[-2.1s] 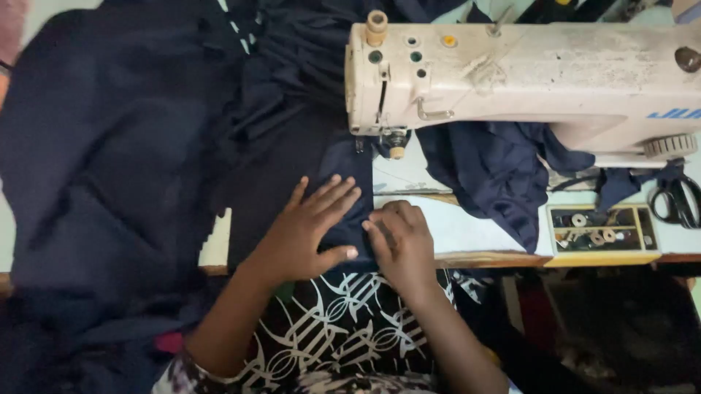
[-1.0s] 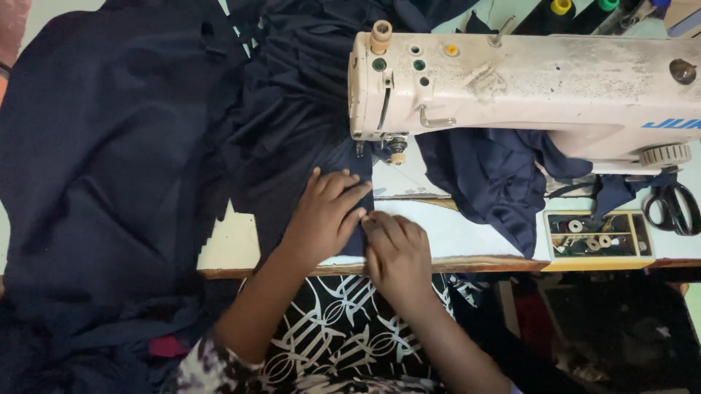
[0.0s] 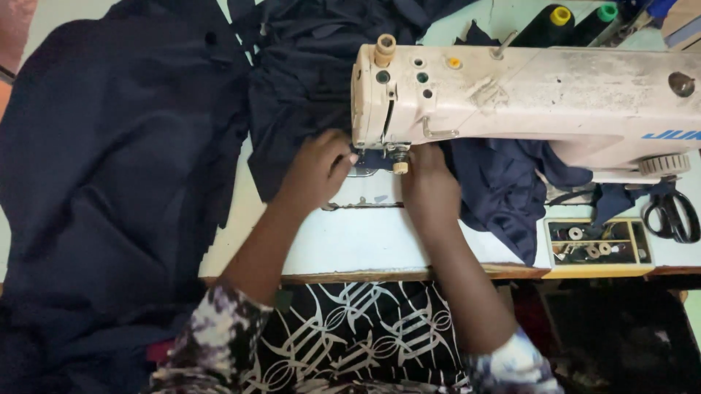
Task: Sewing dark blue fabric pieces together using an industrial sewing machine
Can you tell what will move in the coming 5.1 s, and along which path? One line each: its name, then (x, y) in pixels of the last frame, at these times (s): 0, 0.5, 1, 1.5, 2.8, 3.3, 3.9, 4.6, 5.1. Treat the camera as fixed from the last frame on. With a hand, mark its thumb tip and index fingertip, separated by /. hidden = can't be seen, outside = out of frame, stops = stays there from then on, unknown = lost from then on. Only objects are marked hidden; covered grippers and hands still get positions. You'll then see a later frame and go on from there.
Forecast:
dark blue fabric panel: hidden hidden hidden (123, 212) (311, 286) (332, 268) (337, 274) (316, 271) (316, 271)
small dark blue fabric piece: hidden hidden hidden hidden hidden hidden hidden (444, 304) (358, 319)
left hand: (356, 159)/(352, 154) (352, 156)/(350, 152) (317, 100)/(330, 105) (159, 184)/(153, 199) (289, 137)/(260, 100) (354, 234)/(327, 187) (373, 262)/(384, 235) (384, 304)/(440, 317) (357, 288)/(355, 267)
right hand: (410, 159)/(414, 148) (553, 210)/(553, 186) (567, 206)/(591, 178) (558, 212)/(585, 179) (390, 272)/(370, 259) (398, 322)/(403, 334) (584, 191)/(588, 195) (490, 273)/(482, 276) (387, 353)/(384, 359)

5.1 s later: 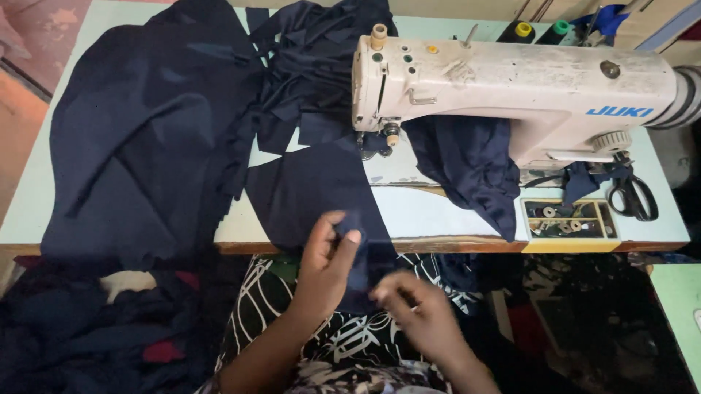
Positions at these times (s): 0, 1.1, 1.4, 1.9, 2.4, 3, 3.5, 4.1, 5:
dark blue fabric panel: (320, 213) (320, 213) (320, 213) (315, 208) (318, 208) (339, 196) (340, 191) (337, 186) (317, 170)
small dark blue fabric piece: (356, 263) (377, 299) (345, 265) (364, 235) (371, 235) (401, 209) (396, 204) (375, 204) (347, 177)
left hand: (355, 235)/(353, 221) (374, 291)/(380, 300) (335, 212)/(340, 222) (370, 185)/(360, 190) (373, 190)/(379, 185) (381, 183)/(373, 153) (380, 165)/(372, 140) (366, 173)/(371, 144) (362, 217)/(370, 202)
right hand: (381, 291)/(378, 298) (387, 268)/(392, 264) (380, 282)/(379, 295) (385, 264)/(382, 261) (388, 262)/(397, 274) (531, 159)/(543, 145) (529, 186)/(534, 163) (538, 189)/(540, 157) (376, 259)/(365, 230)

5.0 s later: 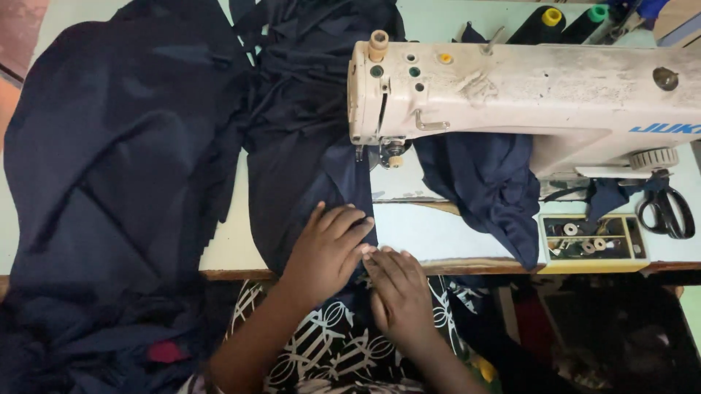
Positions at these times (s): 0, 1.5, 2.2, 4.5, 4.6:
dark blue fabric panel: (309, 197) (314, 124) (315, 116) stops
small dark blue fabric piece: (345, 197) (367, 153) hidden hidden hidden
left hand: (363, 244)/(371, 225) (350, 166)/(355, 159) (302, 107)/(306, 93) unknown
right hand: (378, 288)/(366, 258) (542, 176)/(556, 166) outside outside outside

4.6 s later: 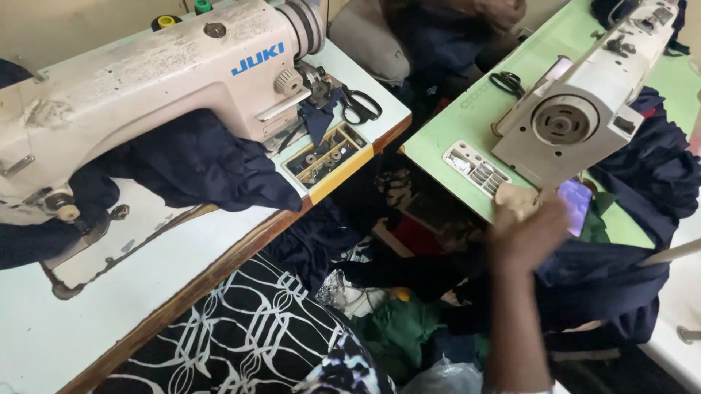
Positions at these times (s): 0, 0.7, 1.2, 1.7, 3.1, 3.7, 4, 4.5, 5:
dark blue fabric panel: hidden hidden outside outside (154, 383) (83, 351) (128, 318) (131, 306) (71, 318)
small dark blue fabric piece: hidden hidden hidden hidden hidden hidden hidden (215, 179) (185, 197)
left hand: (161, 393)/(174, 373) outside outside outside (110, 370)/outside outside (92, 316)/(53, 292) (90, 317)/(28, 297) (9, 310)/(51, 264)
right hand: (502, 199)/(545, 188) (249, 325)/(232, 318) (228, 354)/(224, 346) (195, 371)/(190, 368) (165, 343)/(161, 345) (213, 290)/(214, 284) (218, 276)/(220, 265) (211, 193)/(216, 175) (204, 182)/(204, 189)

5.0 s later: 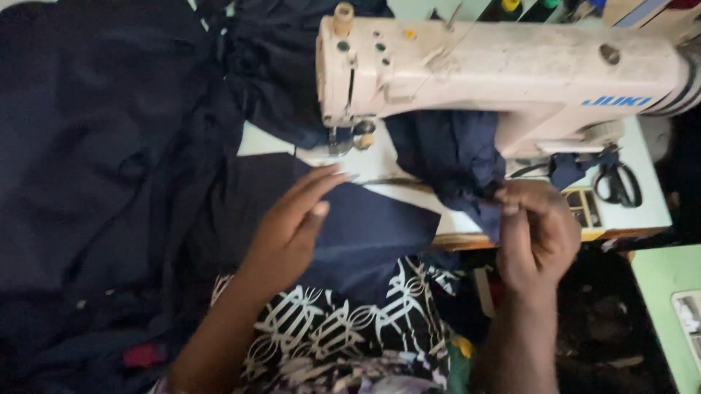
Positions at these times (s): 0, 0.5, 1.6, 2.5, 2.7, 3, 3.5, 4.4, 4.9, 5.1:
dark blue fabric panel: (329, 224) (312, 217) (312, 217) (296, 220) (300, 212) (315, 201) (317, 193) (289, 193) (274, 181) (273, 176)
small dark blue fabric piece: (482, 197) (396, 282) (327, 218) (343, 206) (357, 203) (367, 189) (366, 183) (327, 189) (323, 170) (322, 166)
left hand: (326, 204)/(347, 177) (401, 295)/(398, 287) (284, 169)/(271, 147) (313, 165)/(311, 159) (350, 193)/(332, 160) (356, 182)/(347, 149) (352, 173)/(347, 141) (305, 178)/(342, 156) (331, 217)/(337, 176) (330, 221)/(336, 173)
right hand: (518, 200)/(505, 202) (413, 276)/(404, 287) (374, 225)/(372, 215) (379, 203)/(390, 200) (414, 194)/(417, 190) (514, 156)/(541, 139) (524, 191)/(519, 164) (416, 197)/(413, 185) (333, 192)/(349, 177) (327, 197)/(333, 192)

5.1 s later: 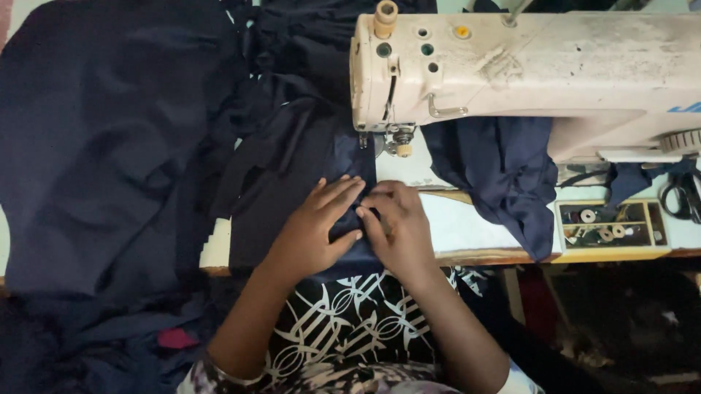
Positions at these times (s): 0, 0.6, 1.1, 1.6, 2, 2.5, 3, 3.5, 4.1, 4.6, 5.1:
dark blue fabric panel: (301, 192) (303, 192) (300, 190) (298, 164) (305, 166) (308, 111) (303, 114) (302, 107) (332, 140) stops
small dark blue fabric piece: (353, 175) (355, 187) (351, 173) (350, 158) hidden hidden hidden hidden hidden hidden hidden
dark blue fabric panel: hidden hidden hidden hidden hidden hidden hidden hidden (162, 148) (478, 373) (270, 220)
left hand: (360, 233)/(367, 183) (371, 231)/(367, 219) (376, 220)/(365, 193) (370, 171)/(369, 157) (376, 178)/(371, 159) (354, 152)/(351, 155) (349, 150)/(352, 146) (325, 111)/(325, 107) (159, 158)/(172, 165) unknown
right hand: (357, 209)/(363, 203) (379, 264)/(373, 244) (372, 251)/(365, 234) (369, 205)/(364, 197) (387, 133)/(388, 116) (566, 169)/(580, 157) (594, 186)/(612, 155) (594, 194)/(612, 159) (584, 232)/(630, 205) (504, 348)/(484, 314) (366, 315)/(359, 275)

